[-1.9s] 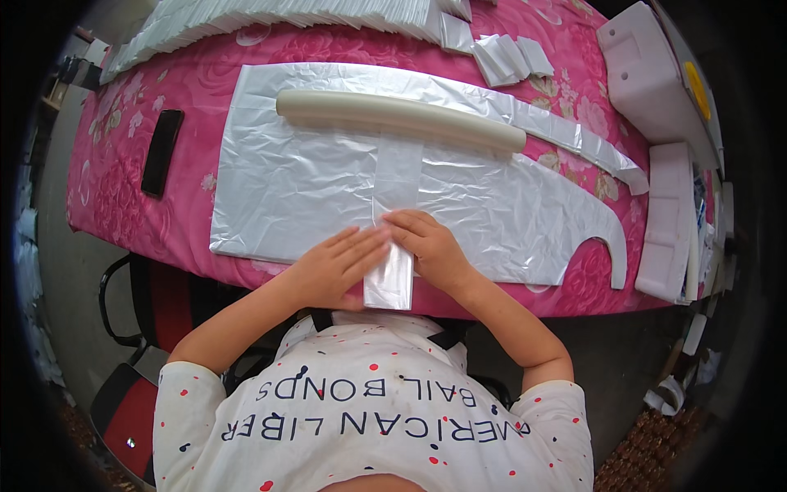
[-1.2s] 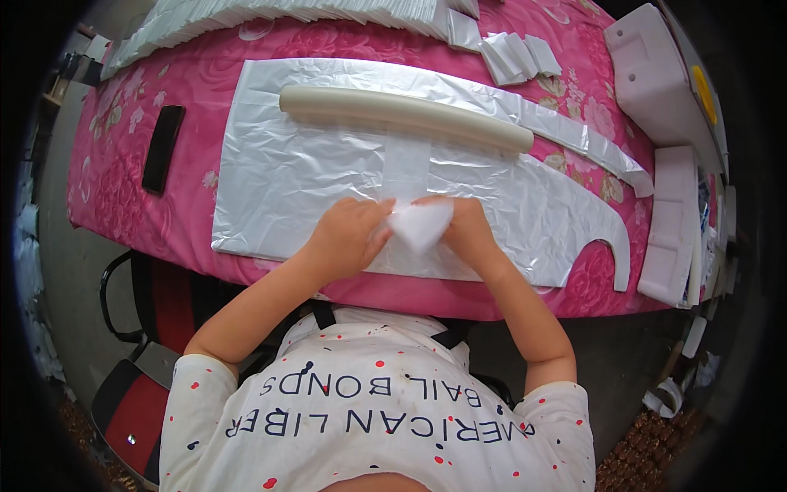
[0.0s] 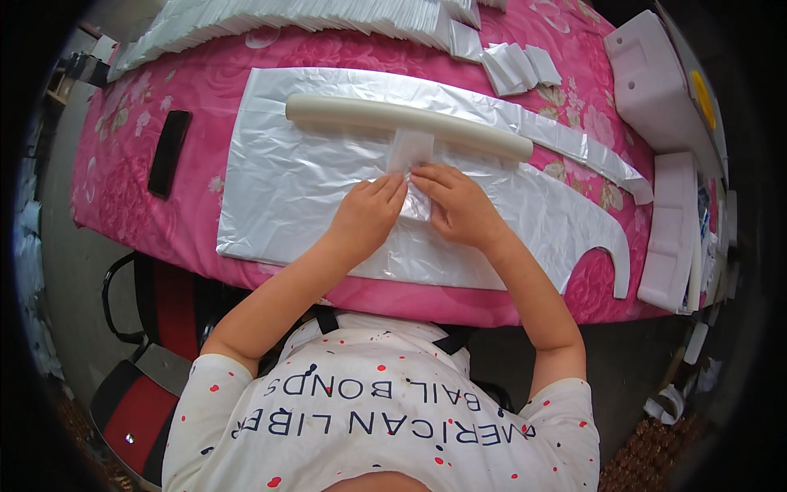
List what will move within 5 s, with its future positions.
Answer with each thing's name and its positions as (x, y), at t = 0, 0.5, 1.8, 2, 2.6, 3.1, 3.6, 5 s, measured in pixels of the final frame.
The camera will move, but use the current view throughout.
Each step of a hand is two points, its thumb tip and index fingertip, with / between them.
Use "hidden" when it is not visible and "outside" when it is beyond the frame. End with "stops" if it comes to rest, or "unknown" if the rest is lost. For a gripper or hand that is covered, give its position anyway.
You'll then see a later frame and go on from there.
cream plastic tube: (412, 122) (412, 122) (412, 122) (412, 122) (412, 122) (412, 122) (412, 122) (447, 202)
white plastic apron: (412, 177) (404, 234) (416, 217) (383, 256) (351, 280) (387, 254) (482, 151) (545, 69)
left hand: (388, 209)/(405, 184) (376, 266)/(399, 243) (430, 250)/(412, 178) (380, 302)/(384, 235) (337, 287)/(361, 255) (373, 251)/(388, 226) (378, 267)/(387, 230) (440, 276)/(463, 224)
right hand: (435, 203)/(416, 180) (424, 254)/(414, 243) (436, 226)/(447, 228) (455, 251)/(463, 243) (389, 304)/(364, 271) (404, 279)/(396, 240) (516, 154)/(511, 155) (563, 239)/(570, 219)

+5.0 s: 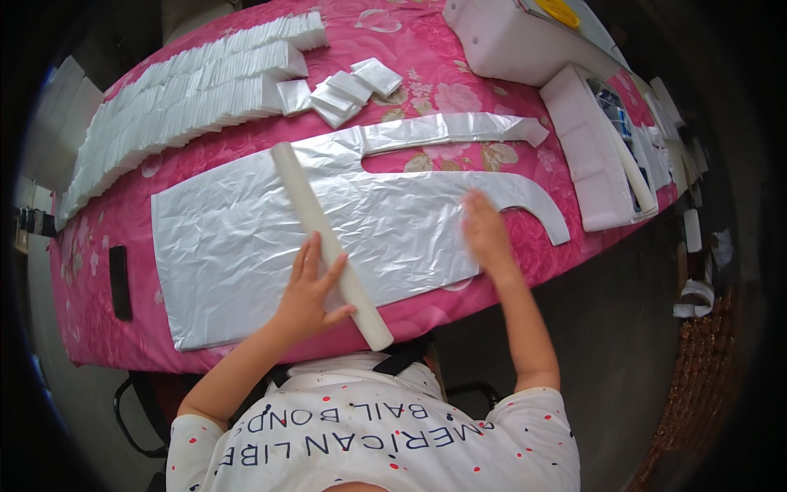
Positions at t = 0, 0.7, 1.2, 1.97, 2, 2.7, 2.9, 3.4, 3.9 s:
cream plastic tube: (325, 244) (360, 242) stops
white plastic apron: (338, 221) (336, 237) (300, 247) (305, 234) (305, 233) (307, 226) (300, 229) (280, 236) (265, 239)
left hand: (350, 308)/(346, 256) (395, 301)/(386, 247) (202, 287)/(207, 287) (352, 270)/(344, 230) (351, 270)/(343, 231) (356, 271)/(347, 231) (354, 269)/(344, 231) (364, 270)/(353, 228) (300, 169)/(315, 162)
right hand: (467, 221)/(467, 199) (457, 237)/(457, 231) (392, 323)/(392, 301) (379, 297)/(396, 299) (377, 280)/(393, 285) (541, 107)/(535, 97) (507, 61)/(493, 49) (181, 267)/(176, 240) (320, 265)/(302, 237)

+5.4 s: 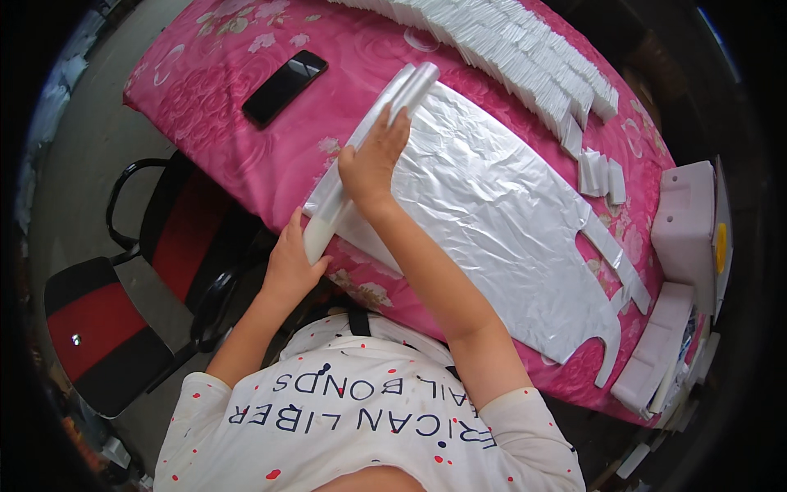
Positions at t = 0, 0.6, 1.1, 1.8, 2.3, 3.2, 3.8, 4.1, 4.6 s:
cream plastic tube: (359, 154) (439, 185) (400, 266) (400, 270) (425, 307) (487, 253) (557, 269) (495, 268) (534, 183)
white plastic apron: (375, 133) (470, 156) (436, 244) (459, 245) (507, 241) (498, 231) (489, 235) (477, 225) (472, 235)
left hand: (331, 260)/(302, 210) (381, 247)/(399, 243) (366, 295)/(370, 307) (352, 316)/(354, 312) (377, 311)/(398, 280) (441, 323)/(477, 275) (426, 323)/(463, 283) (430, 332)/(458, 291) (406, 309)/(441, 299)
right hand: (348, 144)/(390, 107) (436, 161)/(447, 145) (547, 215)/(547, 207) (532, 206)/(527, 209) (583, 219)/(580, 219) (552, 219)/(562, 205) (547, 291)/(566, 266) (503, 283)/(508, 255) (530, 200)/(532, 171)

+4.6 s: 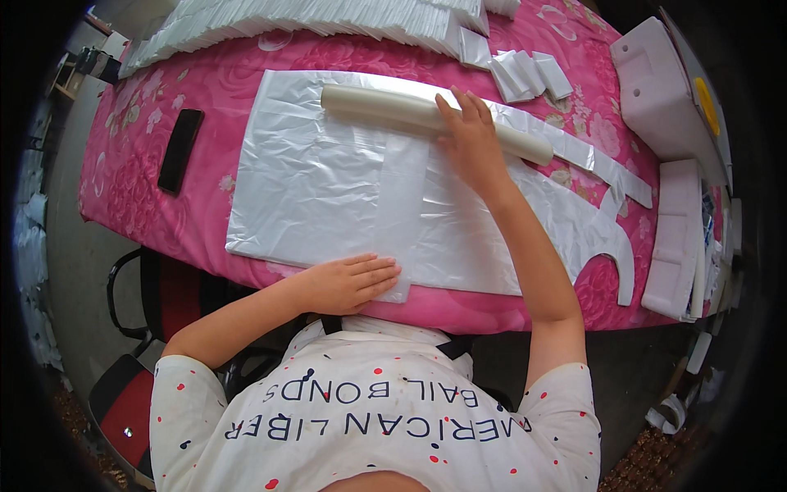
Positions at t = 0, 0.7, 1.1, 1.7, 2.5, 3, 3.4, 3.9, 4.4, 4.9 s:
white plastic apron: (401, 200) (404, 219) (410, 170) (413, 170) (409, 222) (414, 205) (426, 208) (418, 210) (312, 304) (355, 273)
left hand: (365, 301)/(394, 279) (381, 253)/(402, 217) (390, 204)/(380, 163) (398, 217)/(406, 178) (381, 268)/(404, 232) (395, 202)/(382, 166) (432, 240)/(425, 178) (420, 237)/(396, 169) (314, 303)/(324, 303) (365, 300)/(369, 289)
right hand: (449, 137)/(433, 107) (424, 238)/(413, 223) (425, 194)/(426, 206) (431, 199)/(428, 170) (430, 248)/(416, 236) (428, 205)/(431, 228) (428, 202)/(434, 226) (422, 216)/(437, 193) (308, 299)/(305, 259) (380, 293)/(355, 256)

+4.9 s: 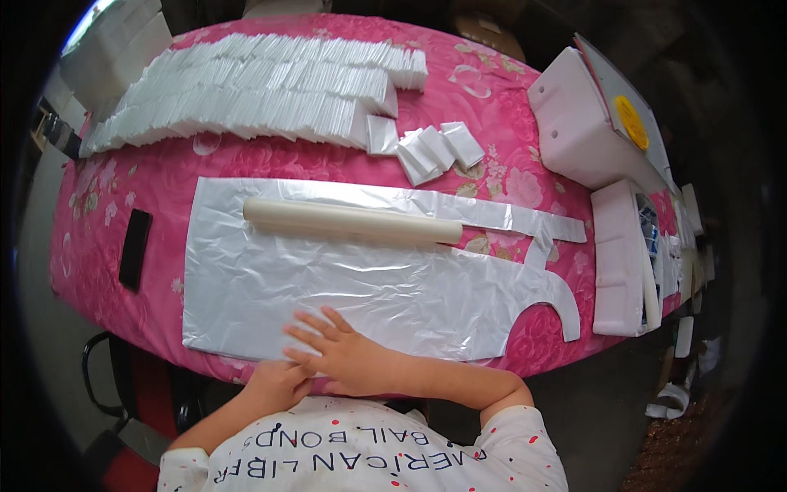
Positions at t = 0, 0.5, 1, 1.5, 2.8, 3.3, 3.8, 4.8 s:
cream plastic tube: (352, 224) (352, 224) (352, 224) (340, 280) (392, 319) (403, 319) (404, 350) (414, 318)
white plastic apron: (295, 361) (337, 323) (467, 145) stops
white plastic apron: (347, 276) (347, 276) (347, 276) (347, 276) (353, 246) (359, 258) (362, 293) (347, 275)
left hand: (308, 383)/(310, 373) (304, 353)/(304, 325) (304, 353)/(301, 319) (350, 336)/(346, 289) (403, 360)/(409, 318) (418, 353)/(424, 314) (331, 317)/(335, 314) (393, 318)/(399, 281)
right hand: (318, 378)/(289, 349) (372, 295)/(369, 291) (480, 146)/(491, 136) (384, 335)/(387, 304) (562, 302)/(566, 296) (549, 302)/(555, 303) (361, 405)/(364, 385) (398, 397)/(419, 398)

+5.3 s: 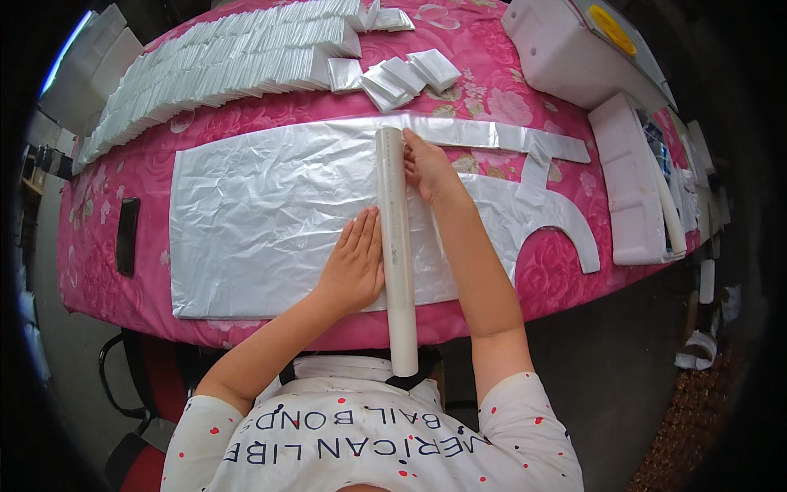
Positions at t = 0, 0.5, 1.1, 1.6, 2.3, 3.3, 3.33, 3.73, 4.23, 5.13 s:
cream plastic tube: (397, 246) (397, 246) (397, 246) (397, 246) (397, 246) (233, 268) (231, 266) (187, 251) (174, 260) (254, 242)
white plastic apron: (332, 215) (333, 217) (297, 221) (281, 219) (318, 219) (216, 244) (216, 241) (192, 224) (175, 221) (267, 194)
right hand: (411, 131)/(397, 147) (568, 105)/(561, 89) (196, 273)/(185, 238) (259, 176)/(260, 155) (570, 157)/(566, 151) (247, 311)/(225, 281) (251, 292)/(230, 262) (185, 250)/(175, 217) (200, 260)/(199, 250) (245, 314)/(255, 305)

